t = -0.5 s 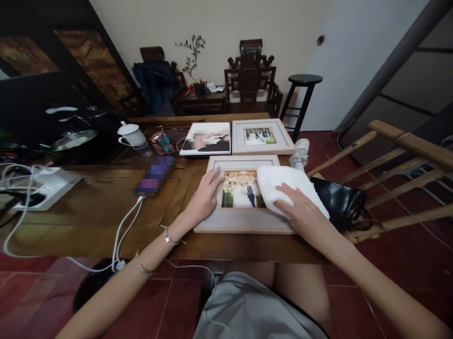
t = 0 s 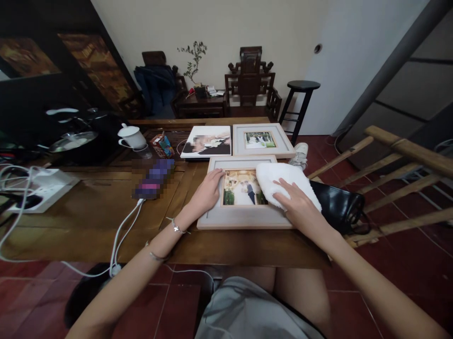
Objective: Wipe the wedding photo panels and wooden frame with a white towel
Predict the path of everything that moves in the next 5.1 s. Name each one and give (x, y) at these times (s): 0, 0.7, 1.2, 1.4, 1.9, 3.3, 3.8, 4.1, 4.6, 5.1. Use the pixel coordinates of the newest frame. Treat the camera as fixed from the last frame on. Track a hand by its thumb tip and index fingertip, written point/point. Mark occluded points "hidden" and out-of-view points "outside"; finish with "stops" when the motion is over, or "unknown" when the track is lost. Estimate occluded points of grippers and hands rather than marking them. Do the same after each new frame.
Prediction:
white folded towel: (287, 186) (287, 185) (237, 158) (241, 158) (284, 159) (305, 204) (263, 207) (253, 207) (289, 190) (266, 162)
right hand: (292, 204)/(271, 199) (291, 200)/(273, 194) (229, 172)/(223, 172) (234, 171)/(230, 171) (278, 169)/(271, 171) (298, 222)/(280, 221) (240, 226)/(235, 226) (232, 225)/(228, 228) (295, 205)/(276, 202) (263, 176)/(249, 174)

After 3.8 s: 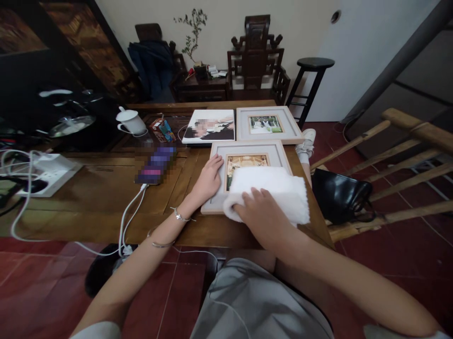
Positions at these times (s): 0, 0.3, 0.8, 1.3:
white folded towel: (268, 193) (257, 193) (296, 176) (271, 147)
right hand: (244, 211)/(239, 212) (236, 211)/(232, 214) (301, 191)/(281, 188) (268, 162)/(253, 160)

